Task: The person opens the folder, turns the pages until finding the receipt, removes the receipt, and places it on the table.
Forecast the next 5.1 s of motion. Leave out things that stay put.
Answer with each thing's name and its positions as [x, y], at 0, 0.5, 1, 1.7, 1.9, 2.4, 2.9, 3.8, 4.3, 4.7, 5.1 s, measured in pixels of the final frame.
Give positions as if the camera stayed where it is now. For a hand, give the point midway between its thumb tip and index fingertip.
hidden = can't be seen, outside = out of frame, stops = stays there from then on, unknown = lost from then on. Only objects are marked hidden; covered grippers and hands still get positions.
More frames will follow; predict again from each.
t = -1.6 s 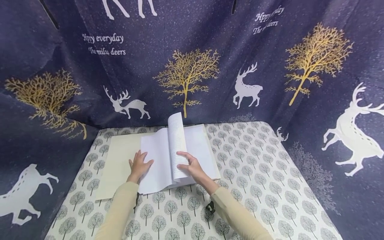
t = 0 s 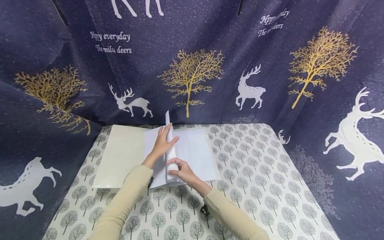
white printed page: [171, 149] [170, 147] [169, 149] [165, 154] [164, 156] [162, 157] [160, 158] stops
left hand: [174, 131] [169, 133] [162, 137] [155, 147] [154, 150] [154, 150] [154, 154] [150, 156] stops
right hand: [166, 169] [167, 170] [167, 168] [169, 166] [169, 166] [173, 165] [181, 162] [190, 154] [193, 148] [196, 144] [200, 139]

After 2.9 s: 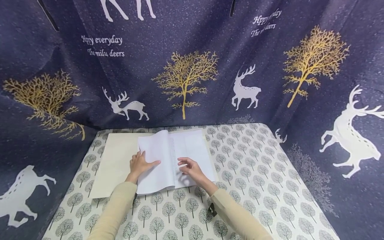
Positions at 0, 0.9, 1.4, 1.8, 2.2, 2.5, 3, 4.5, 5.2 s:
right hand: [178, 165] [187, 156] [190, 150] [193, 145] [197, 141] [197, 138] [199, 133] [199, 134] [198, 130]

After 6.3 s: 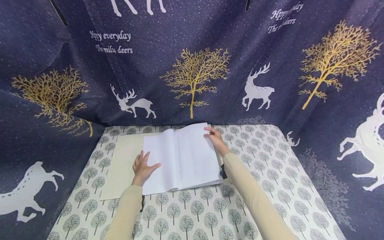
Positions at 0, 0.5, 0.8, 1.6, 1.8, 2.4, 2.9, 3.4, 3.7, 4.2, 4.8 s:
white printed page: [196, 153] [196, 154] [197, 154] [195, 155] [194, 155] [194, 155] [192, 152] [190, 150] [189, 149] [189, 150] [186, 151]
right hand: [204, 132] [204, 137] [204, 139] [203, 143] [202, 143] [201, 145] [196, 147] [192, 149] [190, 151] [190, 153] [186, 155]

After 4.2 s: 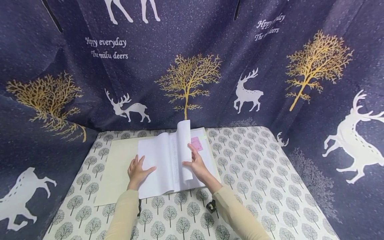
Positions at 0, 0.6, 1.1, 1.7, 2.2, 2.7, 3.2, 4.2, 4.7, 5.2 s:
white printed page: [184, 151] [181, 153] [179, 154] [176, 155] [169, 158] [165, 160] [165, 162] [161, 164] [160, 165] [159, 165]
left hand: [147, 163] [147, 163] [148, 163] [153, 160] [160, 151] [165, 148] [164, 151] [152, 163] [152, 161] [153, 160]
right hand: [185, 154] [181, 157] [179, 159] [176, 162] [170, 168] [164, 173] [162, 177] [160, 179] [165, 174] [172, 168]

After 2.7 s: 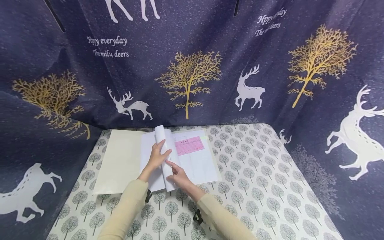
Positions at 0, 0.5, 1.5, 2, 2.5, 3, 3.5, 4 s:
white printed page: [166, 157] [166, 159] [163, 161] [162, 162] [160, 162] [156, 162] stops
left hand: [166, 145] [165, 148] [154, 160] [154, 158] [155, 157] [153, 158] [149, 159] [147, 160]
right hand: [165, 170] [163, 174] [162, 176] [166, 171] [173, 165] [188, 155] [200, 151] [203, 148]

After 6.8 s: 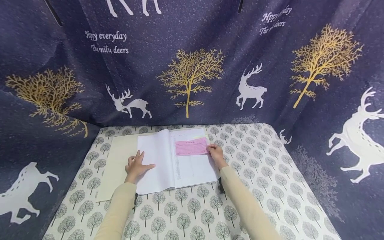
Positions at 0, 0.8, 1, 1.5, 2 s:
pink receipt: [191, 147] [201, 146] [204, 146] [213, 146] [225, 147]
right hand: [207, 148] [217, 147] [220, 147] [229, 147] [240, 149]

